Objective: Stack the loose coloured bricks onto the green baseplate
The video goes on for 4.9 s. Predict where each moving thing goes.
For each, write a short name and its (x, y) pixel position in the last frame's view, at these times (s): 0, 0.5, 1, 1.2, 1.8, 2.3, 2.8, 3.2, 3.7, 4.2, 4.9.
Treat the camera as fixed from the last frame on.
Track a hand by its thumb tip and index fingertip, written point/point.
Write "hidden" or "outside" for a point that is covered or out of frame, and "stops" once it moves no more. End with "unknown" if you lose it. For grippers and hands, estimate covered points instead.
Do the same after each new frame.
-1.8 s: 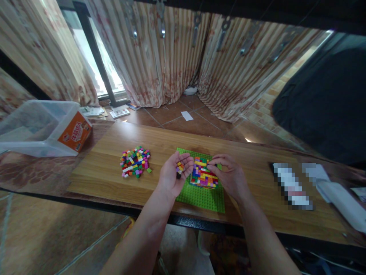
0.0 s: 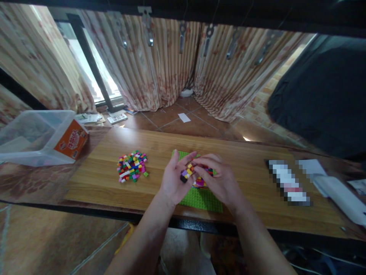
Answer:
handful of small coloured bricks: (186, 173) (188, 175) (183, 172) (182, 171) (179, 171) (179, 171) (180, 171) (181, 172) (183, 172) (185, 174) (175, 172)
small orange brick: hidden hidden (191, 165) (189, 164) (186, 163) (186, 163) (186, 163) (187, 163) (190, 163) (191, 167) (200, 165)
left hand: (177, 151)/(197, 153) (179, 151)/(200, 155) (175, 149)/(194, 152) (173, 149)/(192, 151) (170, 148)/(190, 150) (171, 149)/(190, 151) (172, 149)/(190, 151) (172, 149)/(190, 150) (173, 149)/(193, 151) (175, 149)/(196, 152) (171, 153)/(183, 154)
right hand: (197, 167)/(191, 165) (198, 165)/(194, 167) (217, 158)/(210, 155) (212, 160)/(207, 157) (205, 161)/(203, 160) (204, 162)/(202, 160) (203, 161)/(202, 160) (203, 161)/(202, 161) (213, 156)/(211, 154) (194, 167)/(188, 165) (214, 163)/(209, 161)

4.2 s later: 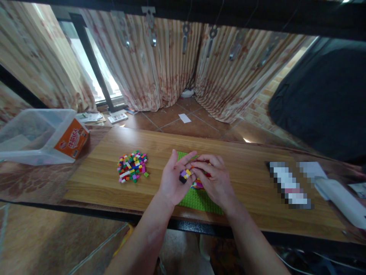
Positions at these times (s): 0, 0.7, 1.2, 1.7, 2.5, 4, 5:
handful of small coloured bricks: (185, 175) (176, 173) (176, 174) (175, 174) (175, 174) (183, 176) (177, 177)
small orange brick: (192, 168) (201, 166) (207, 165) (206, 164) hidden hidden hidden
small yellow brick: hidden hidden hidden hidden (177, 170) (192, 168) (207, 167)
left hand: (176, 150)/(197, 153) (171, 154)/(183, 155) (171, 154)/(183, 155) (171, 154)/(183, 155) (170, 153)/(182, 155) (174, 150)/(194, 152) (178, 158)/(186, 158)
right hand: (195, 168)/(189, 166) (215, 164)/(210, 162) (209, 166)/(204, 166) (209, 166)/(206, 162) (205, 161)/(201, 163) (193, 172)/(191, 170) (209, 168)/(205, 168)

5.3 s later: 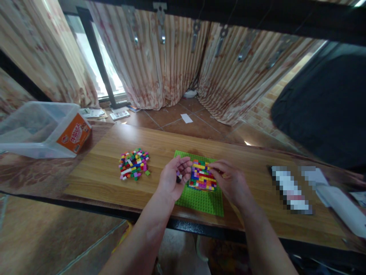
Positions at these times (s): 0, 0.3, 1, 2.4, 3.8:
left hand: (180, 157)/(189, 159) (180, 157)/(188, 159) (180, 158)/(188, 158) (173, 149)/(192, 151) (176, 151)/(189, 154)
right hand: (211, 169)/(206, 168) (216, 163)/(214, 161) (206, 163)/(203, 163) (210, 165)/(208, 163) (211, 165)/(211, 165)

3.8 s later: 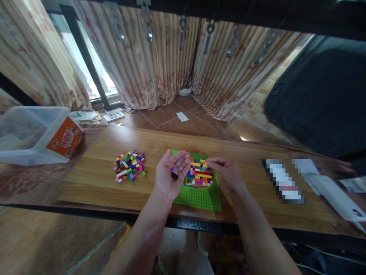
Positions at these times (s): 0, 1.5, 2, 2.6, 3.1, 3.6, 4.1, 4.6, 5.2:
handful of small coloured bricks: (174, 173) (176, 172) (174, 173) (174, 173) (173, 173) (178, 170) (181, 168) hidden hidden
small black brick: (174, 176) (192, 167) (208, 161) stops
tiny yellow brick: hidden (176, 174) (174, 175) (175, 175) (174, 174) (178, 172) (183, 171) (196, 166) (214, 162)
small lilac brick: hidden hidden hidden hidden hidden (177, 168) (181, 167) (184, 165) (187, 162)
left hand: (171, 151)/(184, 152) (167, 150)/(183, 151) (172, 154)/(182, 155) (172, 154)/(182, 155) (171, 152)/(181, 154) (163, 147)/(186, 146) (169, 147)/(191, 149) (197, 163)/(195, 164) (189, 158)/(187, 158)
right hand: (206, 162)/(206, 162) (195, 168)/(192, 168) (210, 161)/(205, 161) (209, 162)/(204, 163) (207, 163)/(203, 162) (199, 165)/(196, 164) (184, 173)/(182, 174) (195, 168)/(193, 171) (215, 164)/(214, 164)

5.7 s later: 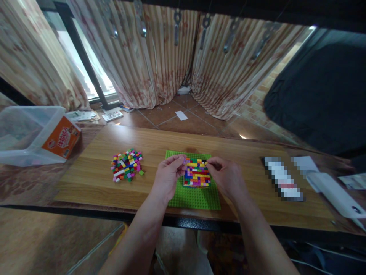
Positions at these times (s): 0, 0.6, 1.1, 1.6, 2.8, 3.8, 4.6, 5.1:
small lilac brick: (185, 162) (186, 161) (185, 161) (187, 160) (208, 161) (207, 161) hidden hidden
right hand: (209, 165)/(205, 166) (211, 161)/(209, 161) (205, 159)/(202, 163) (207, 157)/(203, 161) (208, 163)/(205, 162) (208, 164)/(203, 165) (209, 166)/(206, 160) (202, 164)/(207, 154)

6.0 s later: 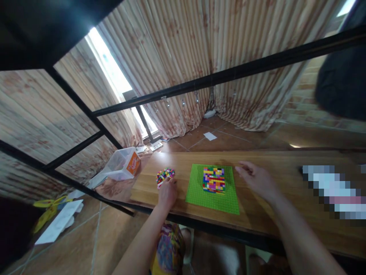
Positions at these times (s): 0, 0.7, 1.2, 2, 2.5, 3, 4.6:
left hand: (175, 184)/(180, 183) (223, 189)/(224, 188) (207, 180)/(203, 173) (211, 183)/(209, 178) (210, 182)/(207, 178) (217, 169)/(211, 164) (151, 173)/(157, 170)
right hand: (237, 167)/(236, 164) (221, 189)/(211, 184) (230, 176)/(224, 177) (221, 170)/(222, 172) (221, 171)/(221, 172) (222, 166)/(219, 164) (165, 179)/(169, 166)

